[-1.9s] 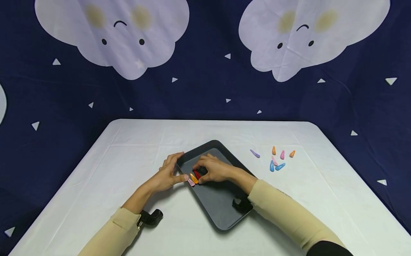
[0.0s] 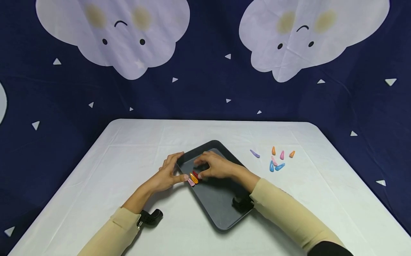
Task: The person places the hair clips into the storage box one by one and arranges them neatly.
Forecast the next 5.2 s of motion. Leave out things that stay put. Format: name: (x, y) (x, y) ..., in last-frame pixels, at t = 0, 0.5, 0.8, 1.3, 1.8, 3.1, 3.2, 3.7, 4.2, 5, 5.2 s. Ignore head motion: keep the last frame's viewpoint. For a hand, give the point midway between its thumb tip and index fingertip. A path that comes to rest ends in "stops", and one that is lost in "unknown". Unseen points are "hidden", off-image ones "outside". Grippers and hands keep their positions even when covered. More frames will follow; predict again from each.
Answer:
blue hair clip: (272, 166) (272, 166) (272, 166) (272, 166) (272, 166) (272, 166) (272, 166) (272, 166) (272, 166) (270, 161) (268, 159)
right hand: (197, 171) (202, 159) (212, 151) (230, 147) (247, 148) (273, 164) (273, 164) (273, 165) (273, 166) (271, 161) (269, 158)

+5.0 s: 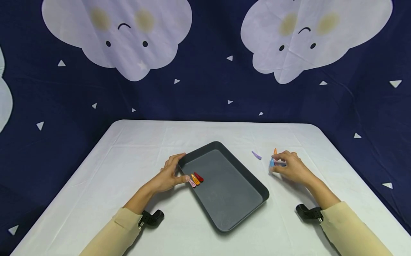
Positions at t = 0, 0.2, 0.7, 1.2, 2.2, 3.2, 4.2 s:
blue hair clip: (272, 163) (270, 160) (260, 153) (248, 150) (219, 155) (206, 165) (204, 172)
right hand: (273, 163) (270, 160) (261, 154) (248, 151) (218, 156) (205, 166) (203, 173)

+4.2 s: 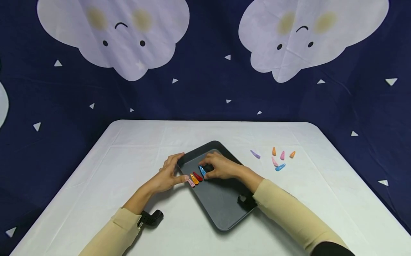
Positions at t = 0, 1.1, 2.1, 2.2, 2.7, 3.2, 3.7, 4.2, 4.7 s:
right hand: (202, 172) (201, 175) (202, 171) (202, 170) (206, 159) (219, 148) (240, 145) (257, 148) (269, 154)

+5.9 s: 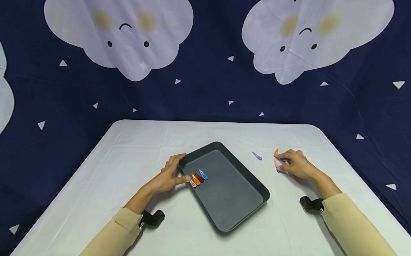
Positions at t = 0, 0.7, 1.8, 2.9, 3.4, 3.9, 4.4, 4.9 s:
light pink hair clip: (277, 164) (277, 164) (255, 149) (221, 153) (212, 160) (208, 165) (207, 169) (208, 171)
right hand: (279, 163) (277, 163) (255, 149) (220, 153) (212, 160) (208, 165) (207, 169) (207, 172)

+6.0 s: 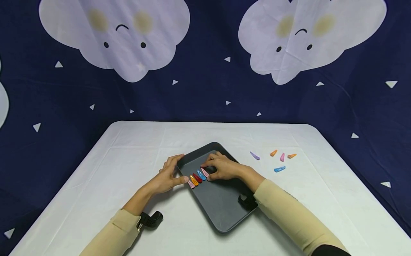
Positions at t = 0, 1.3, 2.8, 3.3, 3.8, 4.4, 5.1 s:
right hand: (204, 174) (206, 165) (255, 150) (270, 157) (278, 164) (282, 168) (279, 168)

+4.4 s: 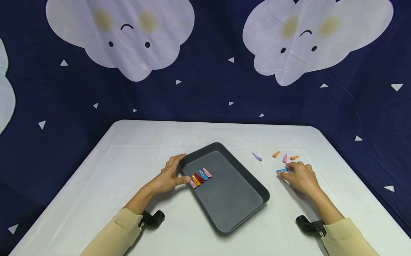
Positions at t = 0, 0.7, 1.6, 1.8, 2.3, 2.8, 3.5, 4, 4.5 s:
blue hair clip: (282, 171) (281, 171) (272, 161) (267, 158) (251, 153) (234, 152) (220, 157) (214, 164) (212, 168)
right hand: (284, 170) (282, 170) (273, 159) (267, 156) (251, 152) (233, 151) (218, 156) (212, 162) (210, 168)

